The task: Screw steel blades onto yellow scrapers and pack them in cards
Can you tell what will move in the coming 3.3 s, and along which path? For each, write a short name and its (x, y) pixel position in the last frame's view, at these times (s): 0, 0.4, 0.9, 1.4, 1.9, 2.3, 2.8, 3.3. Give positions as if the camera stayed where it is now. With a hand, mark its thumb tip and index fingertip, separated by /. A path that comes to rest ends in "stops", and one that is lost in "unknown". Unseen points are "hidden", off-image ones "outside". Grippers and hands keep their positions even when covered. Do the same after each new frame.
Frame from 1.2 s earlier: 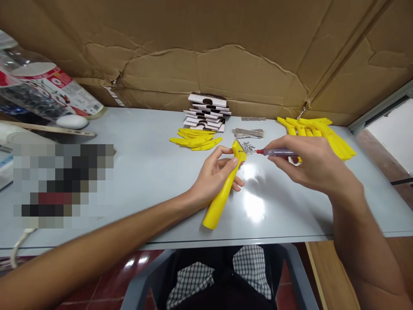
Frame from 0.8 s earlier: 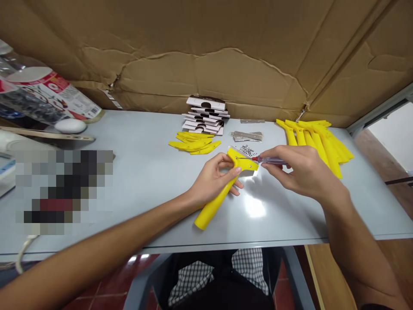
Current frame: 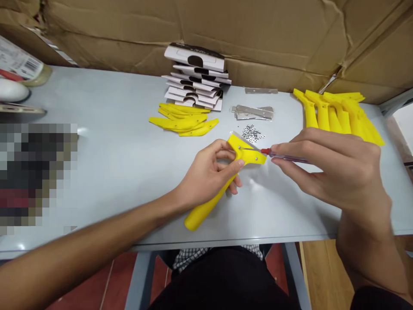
left hand: (253, 163)/(235, 157) (249, 160)/(232, 155) (247, 159)/(231, 157) (246, 158)/(231, 156) (250, 159)/(231, 155) (250, 161)/(231, 155) (251, 161)/(232, 155) (251, 165)/(231, 158)
right hand: (279, 157)/(272, 157) (283, 157)/(275, 154) (285, 156)/(282, 155) (285, 156)/(278, 150) (284, 160)/(267, 159) (279, 159)/(267, 158) (282, 162)/(262, 163) (281, 155)/(271, 154)

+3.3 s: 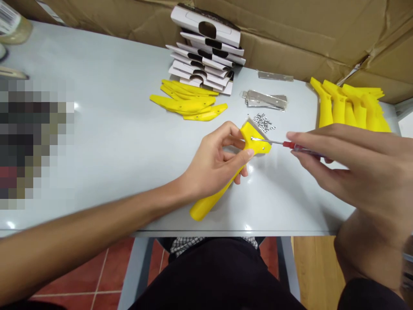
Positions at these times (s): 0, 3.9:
left hand: (263, 157)/(241, 147) (254, 148)/(243, 145)

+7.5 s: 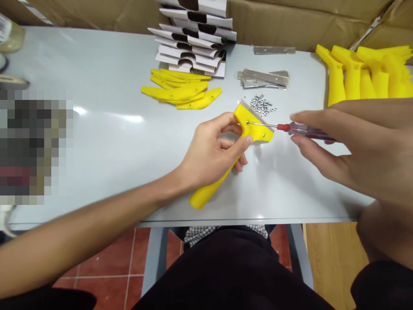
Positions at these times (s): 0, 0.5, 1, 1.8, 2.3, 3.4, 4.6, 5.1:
yellow scraper with steel blade: (231, 160) (231, 160) (231, 162) (230, 164) (231, 162) (233, 150) (233, 139) (231, 143)
clear screwdriver with red collar: (296, 129) (296, 127) (300, 137) (302, 137) (298, 141) (318, 113) (309, 116) (302, 121)
left hand: (255, 139)/(252, 133) (259, 138)/(247, 129) (262, 138)/(241, 135) (260, 142)/(241, 137) (263, 139)/(244, 135) (252, 136)/(250, 118) (234, 146)/(262, 145) (252, 146)/(249, 105)
right hand: (299, 140)/(292, 125) (303, 134)/(288, 124) (296, 139)/(288, 132) (299, 138)/(289, 137) (298, 143)/(293, 152) (321, 120)/(298, 115) (304, 125)/(284, 121) (298, 129)/(285, 129)

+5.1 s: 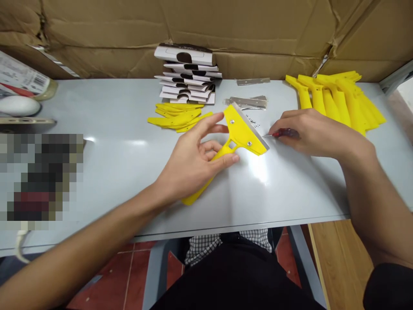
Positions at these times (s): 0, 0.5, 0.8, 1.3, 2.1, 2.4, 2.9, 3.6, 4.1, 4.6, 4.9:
yellow scraper with steel blade: (221, 156) (224, 160) (228, 164) (230, 168) (229, 165) (230, 169) (229, 166) (230, 167) (230, 165) (234, 167) (235, 164)
clear screwdriver with red collar: (280, 133) (275, 129) (271, 134) stops
left hand: (239, 157)/(233, 126) (233, 141)/(232, 134) (241, 147)/(242, 142) (245, 153)/(248, 148) (243, 152)/(242, 149) (244, 155)/(246, 152) (241, 152)/(247, 147) (242, 154)/(247, 150) (242, 151)/(247, 147) (246, 152)/(249, 149) (246, 151)/(246, 149)
right hand: (279, 139)/(268, 140) (275, 132)/(262, 131) (258, 137)/(248, 130) (251, 146)/(246, 141) (254, 144)/(246, 140) (263, 136)/(253, 138) (251, 149)/(253, 145) (253, 150)/(252, 147) (250, 149)/(252, 142) (251, 150)/(254, 141) (254, 147)/(251, 136)

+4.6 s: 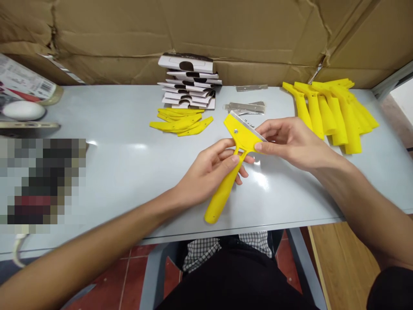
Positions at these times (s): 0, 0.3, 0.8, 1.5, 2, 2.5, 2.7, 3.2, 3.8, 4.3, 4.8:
yellow scraper with steel blade: (233, 170) (234, 167) (234, 168) (232, 167) (227, 166) (221, 162) (212, 174) (206, 163) (209, 168) stops
clear screwdriver with red collar: (269, 137) (269, 137) (269, 137) (269, 137) (269, 137) (269, 137) (269, 137) (281, 125) (273, 133) (273, 134) (274, 129)
left hand: (245, 155)/(248, 152) (245, 154)/(245, 152) (244, 153)/(246, 152) (244, 154)/(240, 143) (237, 168)/(249, 143) (235, 161)/(249, 150) (239, 149)/(237, 129) (224, 140)/(224, 122) (231, 144)/(230, 127) (232, 144)/(231, 127) (232, 143)/(227, 122)
right hand: (249, 153)/(252, 144) (252, 150)/(250, 139) (252, 146)/(250, 140) (250, 151)/(250, 142) (246, 150)/(246, 142) (259, 134)/(245, 140) (266, 137)/(261, 131) (281, 132)/(272, 132) (272, 140)/(263, 140) (273, 141)/(264, 141) (273, 134)/(266, 130)

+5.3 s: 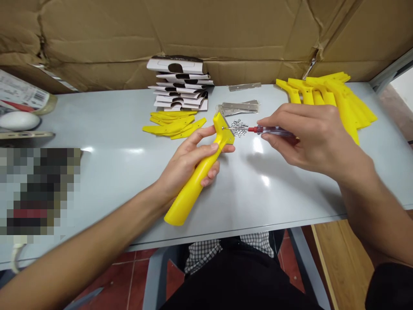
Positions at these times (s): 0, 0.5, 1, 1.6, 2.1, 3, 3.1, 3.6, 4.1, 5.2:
left hand: (222, 144)/(218, 126) (222, 142)/(218, 124) (226, 145)/(222, 127) (222, 144)/(219, 125) (224, 144)/(220, 125) (233, 147)/(222, 133) stops
right hand: (263, 136)/(253, 132) (261, 135)/(251, 133) (262, 134)/(260, 142) (262, 134)/(251, 129) (265, 129)/(258, 126) (269, 132)/(266, 130) (267, 130)/(267, 134) (267, 131)/(270, 137) (264, 138)/(263, 131) (263, 129)/(265, 132)

